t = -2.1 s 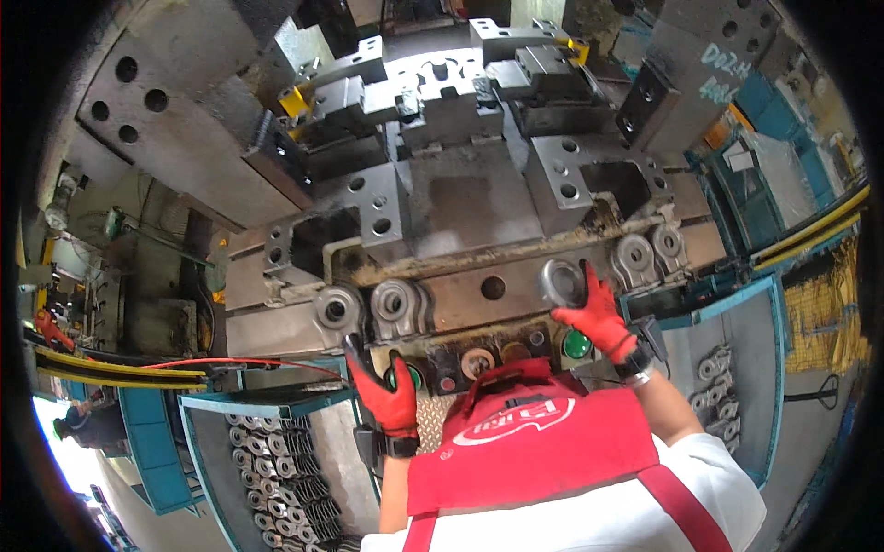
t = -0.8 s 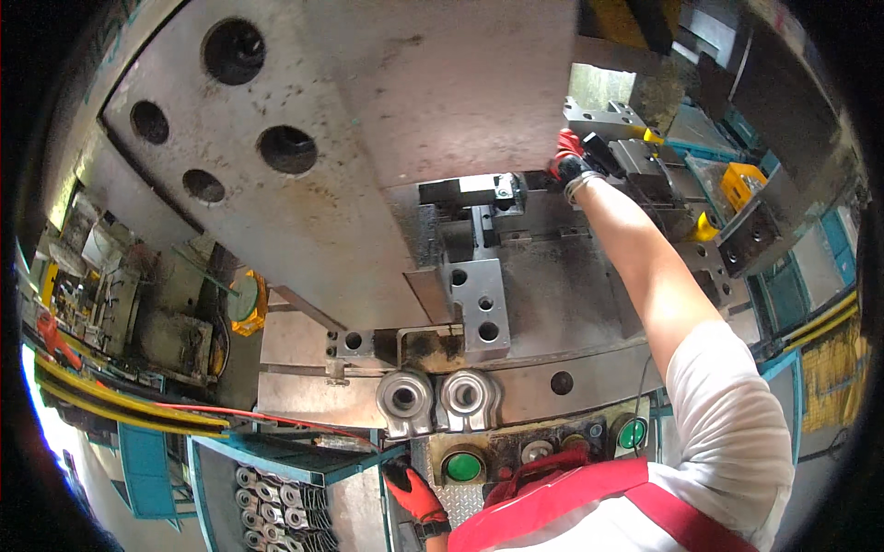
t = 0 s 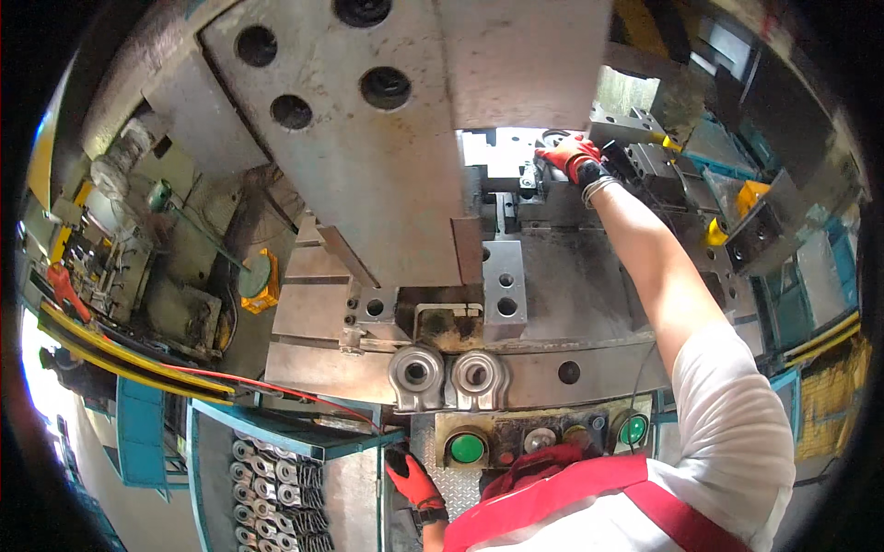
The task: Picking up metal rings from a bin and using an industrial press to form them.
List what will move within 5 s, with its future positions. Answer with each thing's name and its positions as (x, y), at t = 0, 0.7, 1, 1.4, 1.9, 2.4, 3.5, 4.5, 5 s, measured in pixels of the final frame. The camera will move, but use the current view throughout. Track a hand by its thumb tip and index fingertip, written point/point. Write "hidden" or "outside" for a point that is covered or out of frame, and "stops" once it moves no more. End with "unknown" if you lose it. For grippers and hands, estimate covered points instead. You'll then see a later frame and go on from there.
left hand: (407, 457)/(388, 454) (427, 445)/(417, 440) (431, 461)/(418, 448) (416, 473)/(410, 470) (410, 462)/(405, 462) (459, 446)/(417, 440) (454, 446)/(410, 438) (587, 177)/(542, 135) (568, 142)/(521, 118)
right hand: (529, 155)/(567, 137) (627, 345)/(649, 305) (530, 144)/(561, 112) (532, 157)/(545, 143) (498, 200)/(526, 165) (644, 415)/(665, 396) (612, 427)/(642, 406) (617, 435)/(641, 420) (646, 440)/(655, 433)

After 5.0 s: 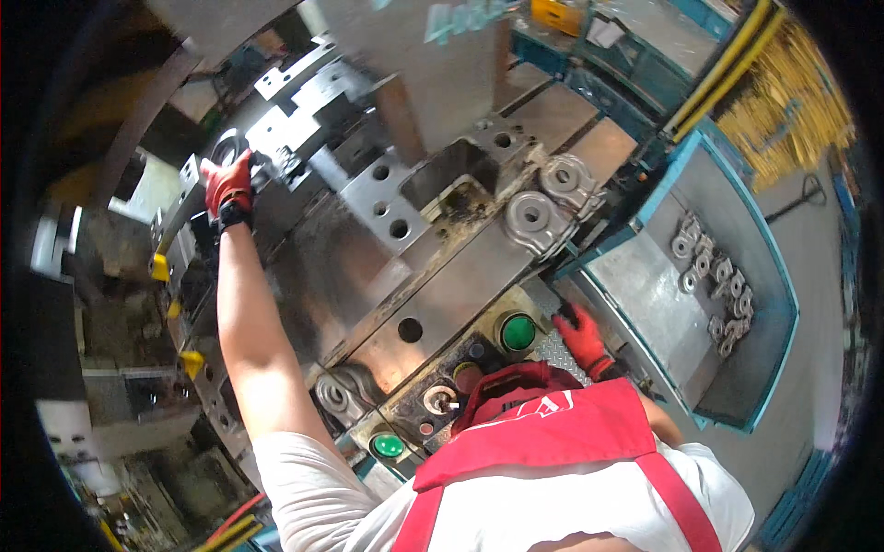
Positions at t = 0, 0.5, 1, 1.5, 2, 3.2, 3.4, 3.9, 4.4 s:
stamped metal ring: (228, 148) (286, 375) (333, 389) stops
stamped metal ring: (530, 215) (529, 212) (530, 210) (386, 278) (245, 146) (237, 165) stops
left hand: (249, 149)/(207, 169) (339, 400)/(257, 388) (368, 392)/(315, 400) (332, 443)/(296, 450) (353, 490)/(340, 492) (386, 456)/(374, 456) (405, 433)/(378, 444) stops
right hand: (555, 320)/(564, 302) (537, 235)/(553, 191) (532, 232)/(549, 182) (429, 320)/(410, 229) (240, 177)/(261, 136) (409, 339)/(395, 292) (528, 303)/(542, 273) (521, 323)/(544, 282) (518, 323)/(543, 282)

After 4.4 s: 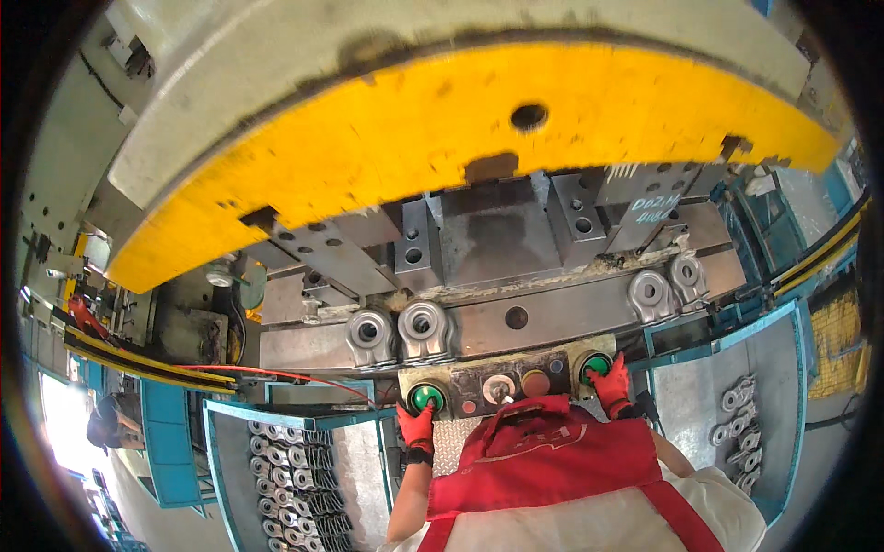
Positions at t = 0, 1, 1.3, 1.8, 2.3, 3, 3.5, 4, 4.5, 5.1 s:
stamped metal ring: (467, 107) (467, 107) (467, 107) (493, 157) (480, 324) stops
stamped metal ring: (648, 290) (648, 290) (648, 290) (648, 290) (647, 289) (643, 287) (585, 276) (463, 101) (460, 104) (458, 108)
left hand: (432, 404)/(399, 399) (501, 146)/(452, 118) (494, 118)/(449, 103) (514, 204)/(453, 157) (501, 345)/(459, 320) (484, 368)/(456, 348) (370, 391)/(355, 381) (376, 421)/(367, 417) (384, 416)/(375, 413) (406, 416)/(395, 416)
right hand: (587, 373)/(624, 353) (589, 376)/(620, 359) (600, 395)/(622, 389) (647, 353)/(652, 344) (631, 315)/(657, 286) (638, 313)/(658, 269) (587, 315)/(607, 247) (459, 120)/(496, 93) (460, 120)/(473, 114) (502, 284)/(523, 234)

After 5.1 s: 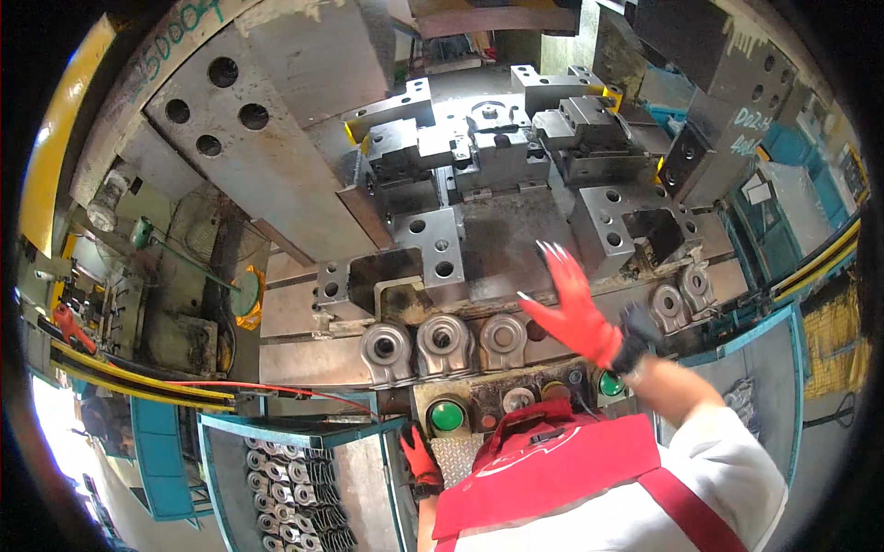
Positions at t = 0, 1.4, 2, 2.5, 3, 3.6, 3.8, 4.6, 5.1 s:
left hand: (418, 431)/(404, 430) (430, 443)/(410, 447) (434, 454)/(423, 458) (428, 451)/(422, 451) (434, 456)/(435, 452) (422, 453)/(427, 448) (421, 442)/(416, 435) (421, 419)/(400, 415) (424, 421)/(398, 415)
right hand: (532, 297)/(553, 247) (465, 137)/(480, 124) (475, 131)/(483, 117) (477, 130)/(481, 115) (490, 91)/(499, 77) (461, 93)/(495, 85) (426, 129)/(460, 121) (612, 378)/(624, 367) (596, 384)/(615, 361)

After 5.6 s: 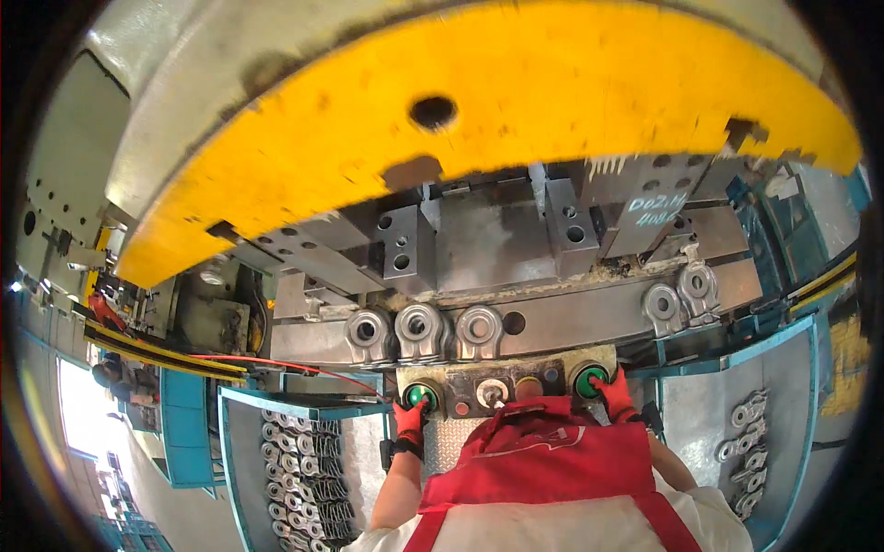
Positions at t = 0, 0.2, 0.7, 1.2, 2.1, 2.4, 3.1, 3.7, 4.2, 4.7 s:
stamped metal ring: (465, 108) (465, 108) (465, 108) (465, 108) (465, 108) (465, 108) (459, 97) (480, 321) stops
left hand: (423, 401)/(398, 396) (424, 401)/(398, 396) (424, 404)/(399, 400) (483, 170)/(444, 143) (439, 94)/(431, 108) (441, 91)/(428, 105) (489, 132)/(419, 106) (500, 349)/(458, 315) (495, 347)/(459, 315) (466, 381)/(435, 361)
right hand: (590, 379)/(608, 359) (591, 379)/(606, 361) (592, 378)/(605, 360) (605, 378)/(619, 364) (616, 432)/(625, 437) (623, 429)/(629, 432) (624, 433)/(626, 435) (632, 406)/(629, 407) (679, 355)/(692, 343) (682, 300)/(711, 260)

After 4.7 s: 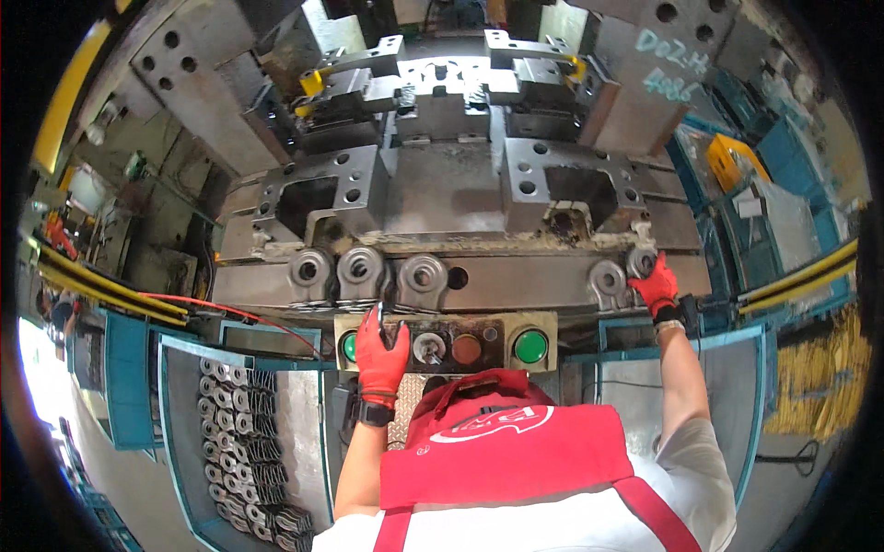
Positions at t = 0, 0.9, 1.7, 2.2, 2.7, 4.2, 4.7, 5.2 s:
stamped metal ring: (644, 262) (438, 76) (445, 72) (448, 69) hidden (449, 70) (449, 70) hidden
left hand: (405, 330)/(376, 306) (326, 381)/(329, 381) (346, 399)/(349, 402) (345, 405)/(349, 403) (369, 400)/(376, 401) (372, 350)/(348, 353) (377, 331)/(352, 341) (376, 332)/(350, 341)
right hand: (630, 283)/(663, 249) (431, 105)/(482, 67) (442, 87)/(462, 74) (444, 60)/(475, 54) (446, 83)/(466, 63) (532, 351)/(558, 330) (457, 302)/(475, 271) (474, 306)/(492, 276)

